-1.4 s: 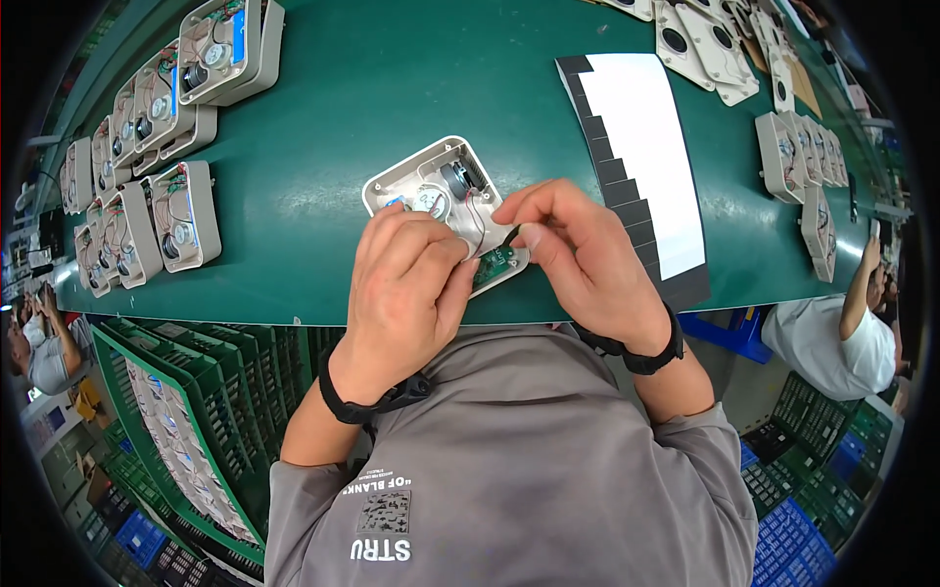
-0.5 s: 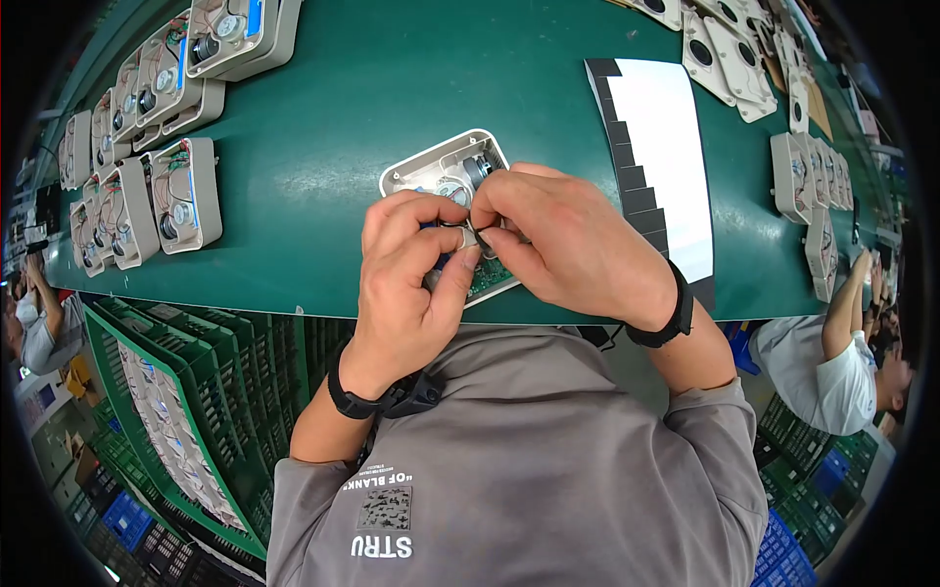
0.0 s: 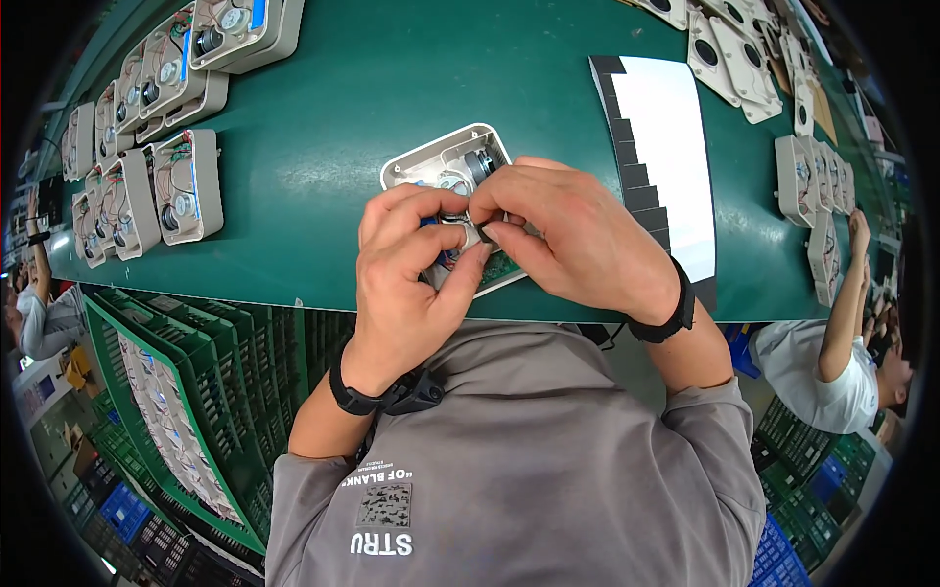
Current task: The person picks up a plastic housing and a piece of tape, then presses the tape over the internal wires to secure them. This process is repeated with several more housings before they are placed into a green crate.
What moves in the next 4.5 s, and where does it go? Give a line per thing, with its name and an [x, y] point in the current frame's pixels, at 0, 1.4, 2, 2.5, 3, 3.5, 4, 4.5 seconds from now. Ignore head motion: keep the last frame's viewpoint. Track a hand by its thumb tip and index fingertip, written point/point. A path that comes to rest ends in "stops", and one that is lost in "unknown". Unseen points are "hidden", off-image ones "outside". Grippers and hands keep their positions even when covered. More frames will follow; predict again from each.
left hand: [479, 257]/[465, 241] [468, 251]/[460, 238] [467, 247]/[457, 237] [475, 254]/[467, 239] [463, 252]/[455, 241] [456, 245]/[450, 232] [457, 256]/[454, 245] [447, 246]/[438, 235]
right hand: [496, 229]/[488, 214] [507, 232]/[509, 228] [506, 235]/[502, 228] [512, 240]/[512, 230] [500, 244]/[499, 235] [495, 239]/[490, 227] [495, 247]/[496, 238] [525, 222]/[528, 217]

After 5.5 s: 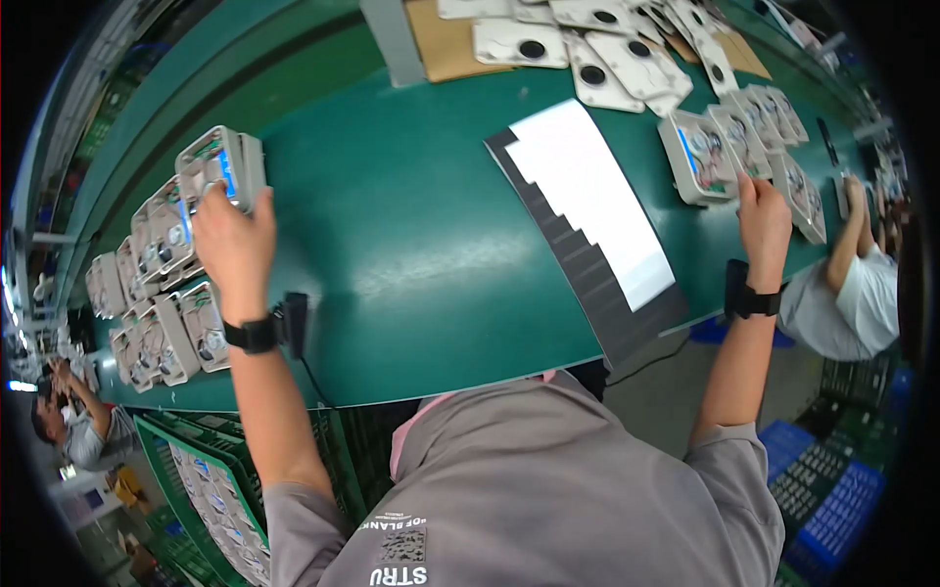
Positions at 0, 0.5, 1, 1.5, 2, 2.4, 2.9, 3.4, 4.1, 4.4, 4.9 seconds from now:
beige plastic housing with speaker and wires: [210, 173] [213, 152] [436, 273] [433, 290] [437, 291] [436, 293] [412, 307] [409, 320] stops
small black tape strip: hidden hidden hidden hidden [596, 238] [527, 260] [460, 280] [439, 320] [438, 320] [444, 324] [435, 324]
left hand: [264, 193]/[226, 182] [216, 184]/[200, 174] [395, 336]/[396, 324] [423, 332]/[405, 291] [434, 308]/[411, 273] [425, 313]/[422, 288] [458, 327]/[415, 303] [429, 332]/[406, 314] [438, 338]/[402, 312] [431, 341]/[407, 316] [428, 337]/[408, 316]
right hand: [740, 175]/[745, 190] [574, 238]/[576, 234] [579, 237]/[577, 236] [595, 233]/[595, 230] [613, 238]/[611, 235] [547, 253]/[544, 253] [476, 277]/[475, 274] [459, 306]/[451, 301] [456, 310]/[442, 304] [458, 311]/[448, 307] [447, 320]/[445, 309]

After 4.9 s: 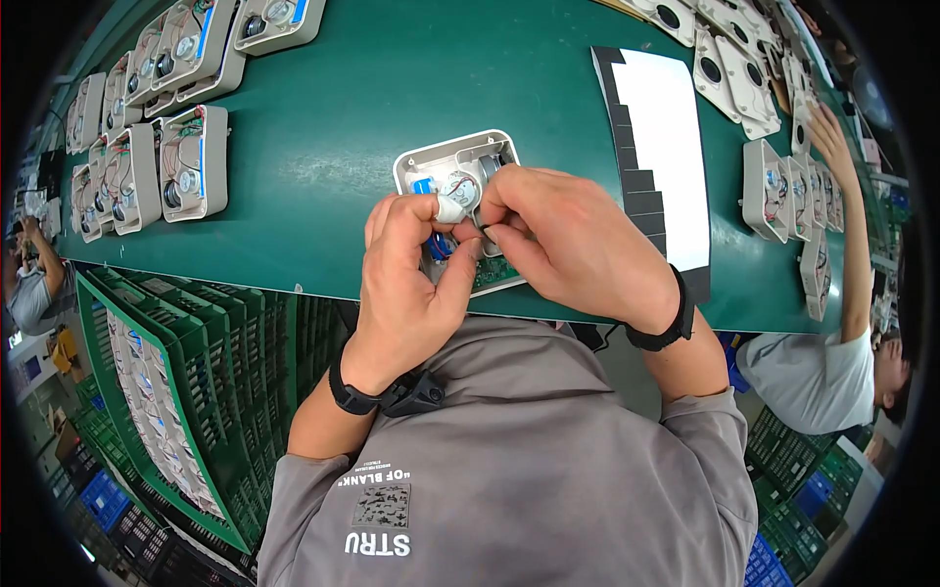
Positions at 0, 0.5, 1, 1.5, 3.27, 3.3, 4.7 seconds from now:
small black tape strip: [483, 229] [482, 224] [477, 225] [477, 234] [475, 240] [474, 239] [463, 239]
left hand: [458, 242]/[449, 210] [476, 247]/[452, 216] [473, 241]/[450, 224] [466, 250]/[448, 218] [461, 252]/[442, 235] [459, 252]/[440, 234] [444, 250]/[439, 224]
right hand: [499, 228]/[503, 215] [500, 224]/[508, 209] [505, 231]/[504, 224] [498, 233]/[499, 223] [494, 245]/[492, 238] [494, 245]/[492, 237] [519, 228]/[526, 230]

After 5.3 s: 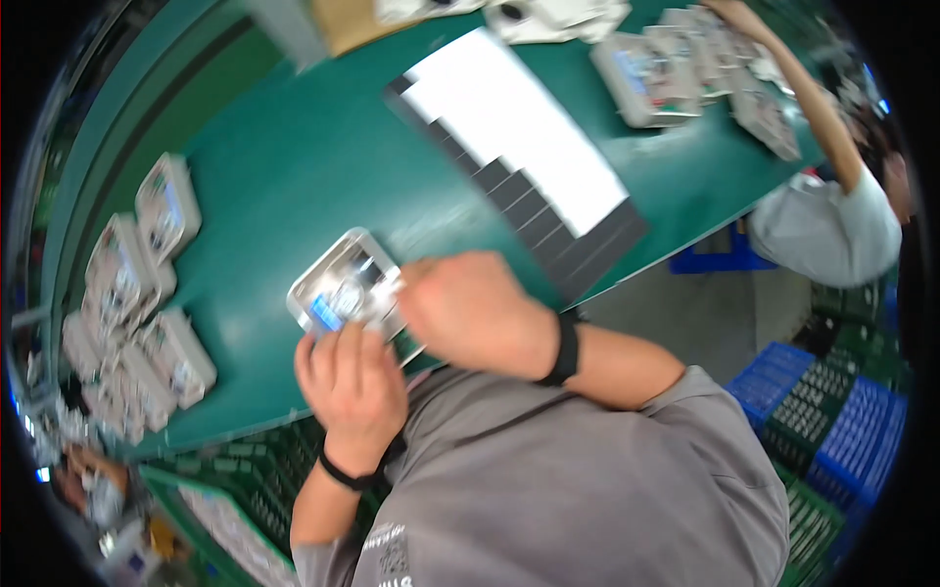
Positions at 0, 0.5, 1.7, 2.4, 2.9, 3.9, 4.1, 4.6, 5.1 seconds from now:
beige plastic housing with speaker and wires: [360, 298] [426, 237] [639, 66] [651, 54] stops
beige plastic housing with speaker and wires: [176, 357] [176, 357] [176, 357] [176, 357] [176, 357] [176, 357] [173, 375] [275, 279] [324, 307]
white backing sheet with black tape strips: [517, 157] [517, 157] [535, 147] [425, 191] [437, 176] stops
small black tape strip: hidden hidden hidden hidden [424, 200] [485, 192] [473, 181] [498, 152] [465, 172]
left hand: [381, 347]/[372, 323] [413, 348]/[379, 323] [572, 303]/[573, 235] [465, 316]/[445, 284] [483, 311]/[470, 271] [259, 287]/[216, 276] [194, 317]/[170, 313] [343, 302]/[336, 295] [318, 349]/[306, 326]
right hand: [406, 299]/[425, 293] [480, 229]/[490, 227] [667, 64]/[669, 72] [560, 106]/[556, 97] [430, 195]/[435, 196] [493, 175]/[486, 180] [485, 169]/[484, 172] [485, 135]/[488, 136] [471, 161]/[471, 163]

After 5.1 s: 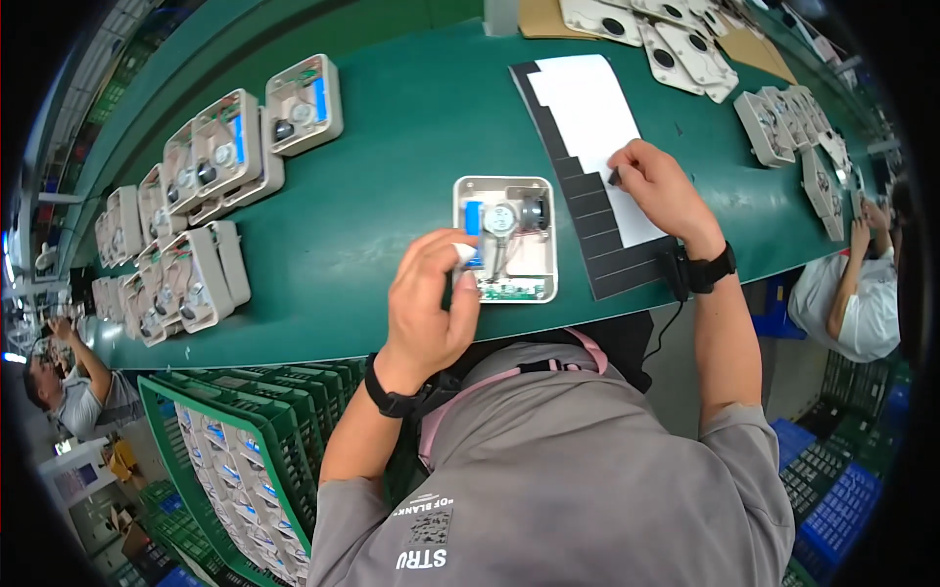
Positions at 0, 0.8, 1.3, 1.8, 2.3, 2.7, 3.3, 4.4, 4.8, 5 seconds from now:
small black tape strip: [614, 176] [616, 188] [619, 186] [533, 290] [539, 267] [531, 267] [532, 250] [519, 267] [516, 264] [513, 262]
left hand: [468, 283]/[474, 253] [484, 273]/[488, 248] [491, 263]/[482, 245] [495, 284]/[481, 258] [492, 290]/[494, 260] [461, 258]/[457, 228] [489, 276]/[494, 250] [500, 280]/[490, 255] stops
right hand: [622, 169]/[619, 171] [627, 180]/[627, 181] [632, 180]/[631, 180] [552, 280]/[541, 276] [553, 266]/[542, 264] [551, 260]/[542, 255] [552, 239]/[546, 233] [530, 262]/[535, 253] stops

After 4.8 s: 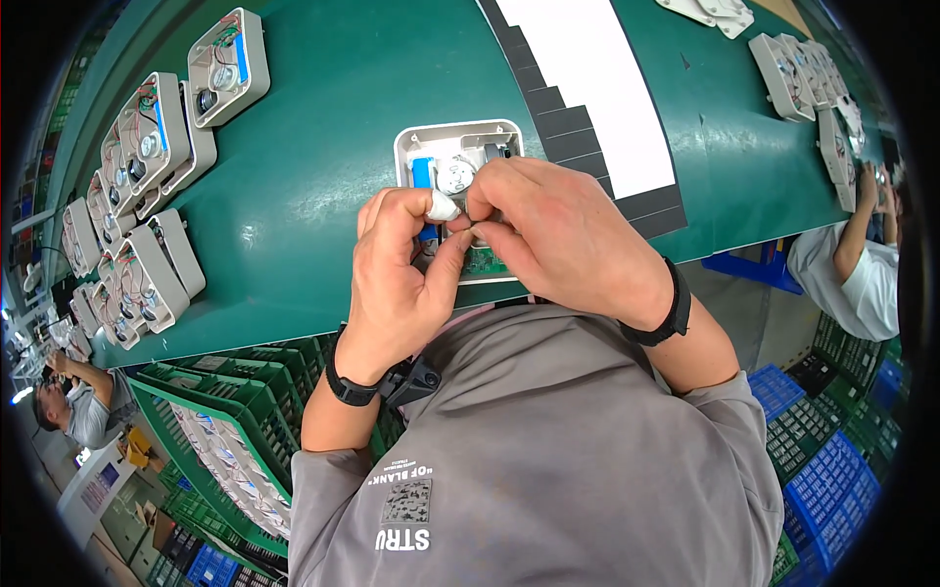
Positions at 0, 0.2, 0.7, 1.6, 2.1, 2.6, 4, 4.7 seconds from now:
left hand: [458, 241]/[444, 214] [458, 239]/[441, 210] [467, 236]/[444, 221] [461, 236]/[435, 202] [460, 235]/[433, 182] [460, 239]/[435, 188] [459, 239]/[439, 211] [445, 232]/[434, 209]

